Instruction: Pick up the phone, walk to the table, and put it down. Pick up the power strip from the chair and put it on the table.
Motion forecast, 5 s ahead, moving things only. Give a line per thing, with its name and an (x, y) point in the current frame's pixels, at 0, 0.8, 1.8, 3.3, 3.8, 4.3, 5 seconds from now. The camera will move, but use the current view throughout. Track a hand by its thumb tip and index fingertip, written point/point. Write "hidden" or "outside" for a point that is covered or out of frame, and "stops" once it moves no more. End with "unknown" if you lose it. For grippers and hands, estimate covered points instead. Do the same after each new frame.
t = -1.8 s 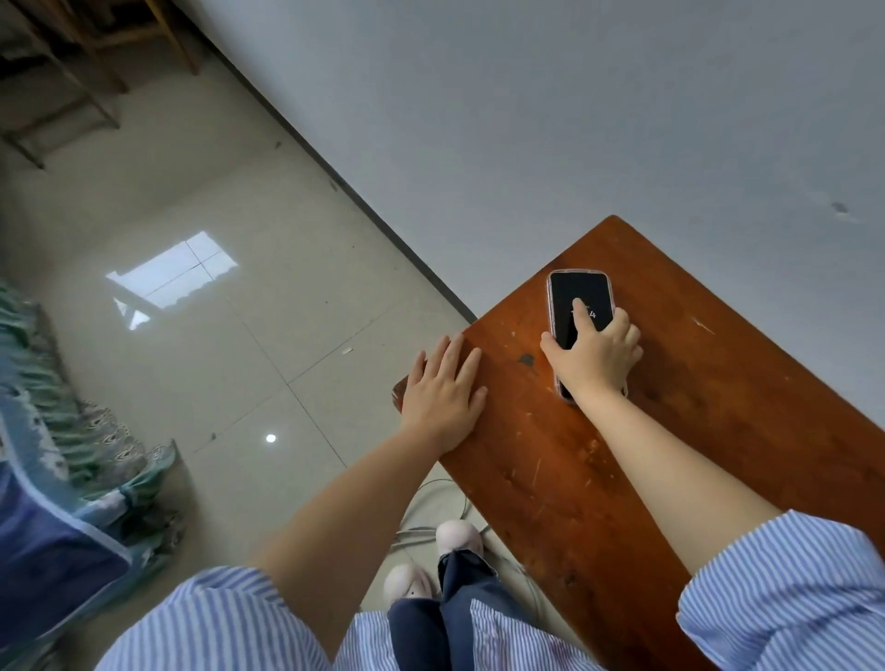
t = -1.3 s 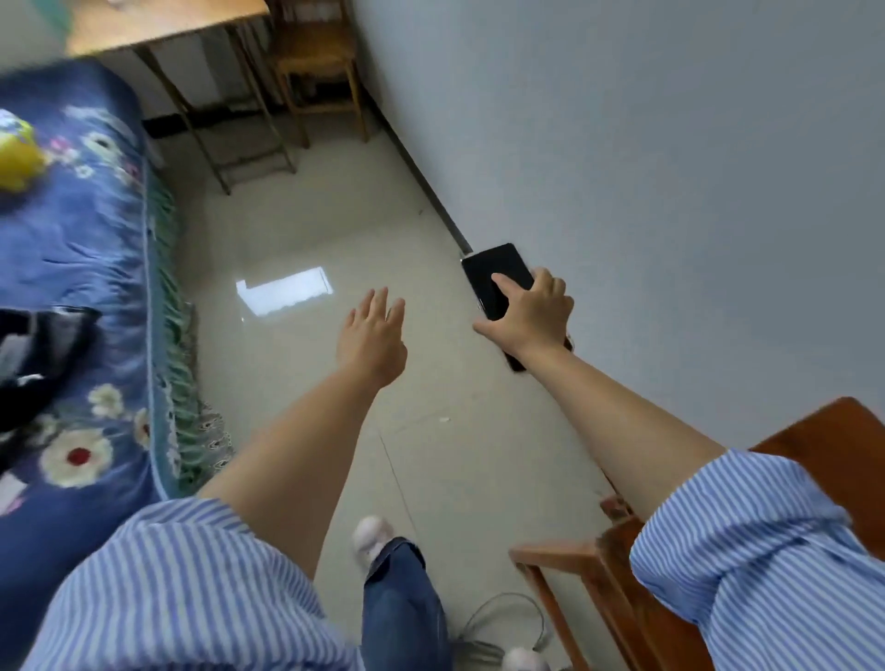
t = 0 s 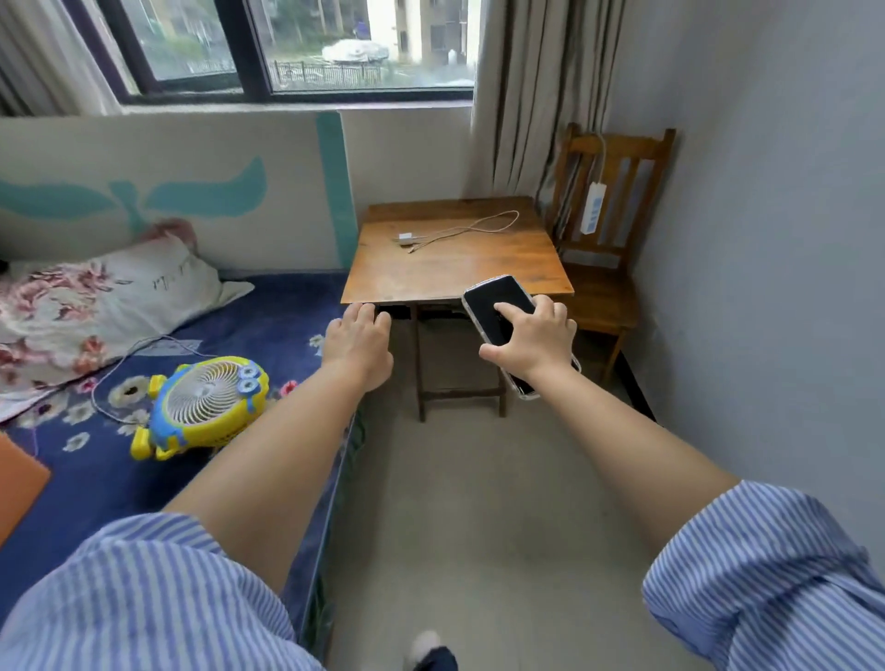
black phone in clear case: (512, 332) (429, 223) (377, 279) hidden hidden hidden hidden
white power strip: (593, 208) (593, 208) (593, 208) (593, 208) (593, 208) (590, 208) (566, 185)
left hand: (379, 347)/(377, 323) (368, 252)/(365, 249) (349, 301)/(349, 297) (582, 184)/(579, 186) (597, 155)/(592, 156) (603, 146)/(595, 156) (575, 119)/(574, 126)
right hand: (481, 341)/(499, 300) (414, 228)/(420, 213) (367, 284)/(368, 271) (635, 168)/(635, 169) (637, 138)/(635, 140) (623, 144)/(618, 142) (618, 138)/(612, 143)

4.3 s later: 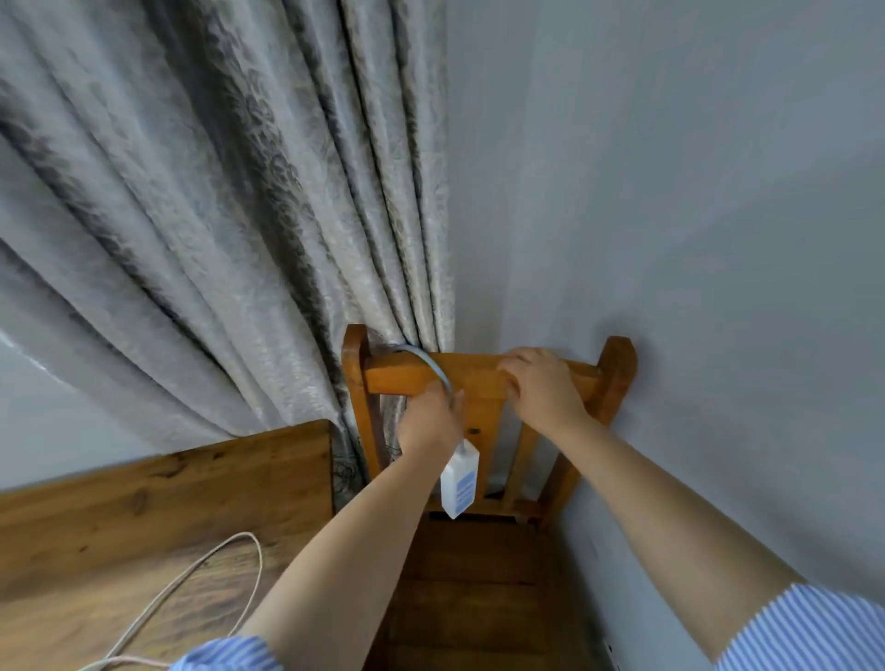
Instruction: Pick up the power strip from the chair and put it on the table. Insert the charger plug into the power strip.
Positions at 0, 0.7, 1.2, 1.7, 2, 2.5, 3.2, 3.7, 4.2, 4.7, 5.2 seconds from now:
white power strip: (459, 479) (387, 456) (330, 520) outside outside outside outside (91, 566) (108, 550) (91, 554) (91, 554)
left hand: (458, 385)/(442, 399) (357, 327)/(360, 347) (276, 344)/(288, 370) outside outside outside outside (98, 583)/(124, 522) (108, 563)/(132, 508) outside outside
right hand: (511, 381)/(496, 363) (496, 366)/(480, 367) (459, 382)/(454, 400) (153, 571)/(142, 513) outside outside (223, 615)/(223, 610) (257, 501)/(255, 483) (257, 503)/(260, 483) outside outside

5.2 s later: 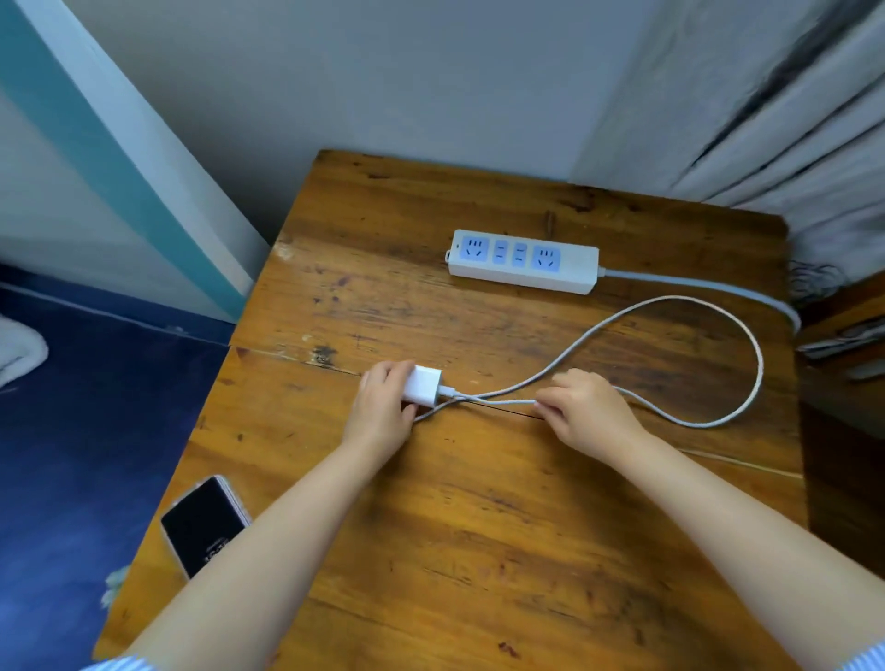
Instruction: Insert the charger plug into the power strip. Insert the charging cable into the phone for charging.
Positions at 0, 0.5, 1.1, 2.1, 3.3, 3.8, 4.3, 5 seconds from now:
black phone in clear case: (212, 534) (212, 534) (212, 534) (212, 534) (212, 534) (228, 549) (237, 544) (266, 577)
white charger plug: (422, 386) (493, 401) (535, 258) (519, 244) stops
white charging cable: (574, 353) (620, 348) (618, 359) (630, 347) (609, 347) (597, 368) (563, 419) (538, 454)
left hand: (410, 401)/(406, 359) (424, 394)/(440, 354) (427, 348)/(403, 318) (429, 350)/(404, 318) (373, 422)/(380, 395) (229, 621)/(242, 548) (229, 618)/(292, 546) (246, 670)/(269, 557)
right hand: (532, 399)/(532, 402) (496, 429)/(509, 370) (536, 272)/(536, 250) (526, 247)/(519, 238) (477, 490)/(446, 467) (436, 539)/(434, 538) (358, 629)/(360, 630) (311, 653)/(311, 658)

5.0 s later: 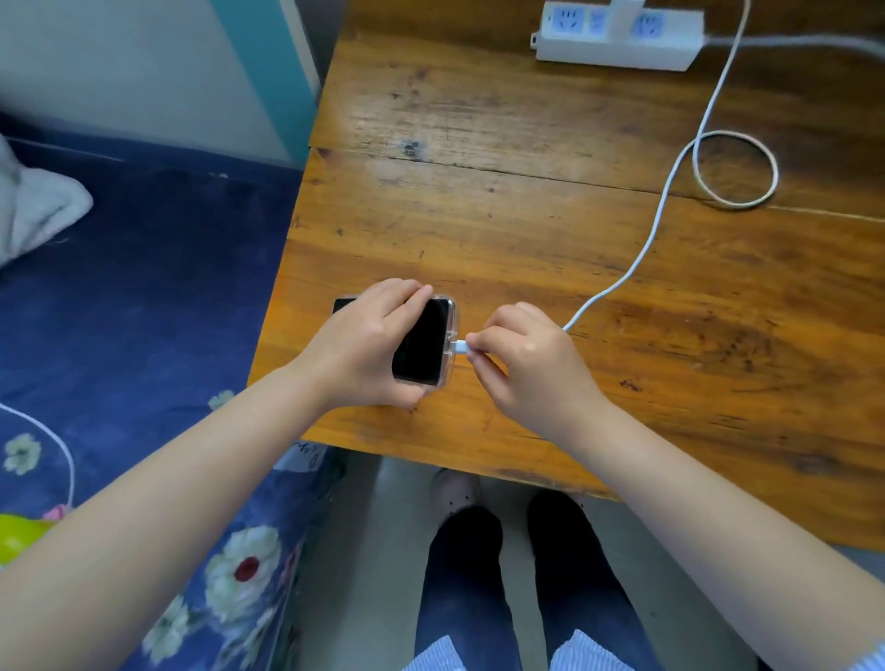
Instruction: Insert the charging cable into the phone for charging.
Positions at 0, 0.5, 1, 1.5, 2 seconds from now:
white charging cable: (666, 194) (678, 180) (680, 174) (673, 177) (681, 164)
left hand: (407, 395)/(415, 299) (412, 401)/(417, 302) (421, 402)/(428, 306) (428, 406)/(429, 312) (424, 384)/(428, 292)
right hand: (480, 357)/(483, 357) (487, 346)/(491, 360) (487, 356)/(500, 357) (505, 345)/(504, 349) (496, 328)/(494, 325)

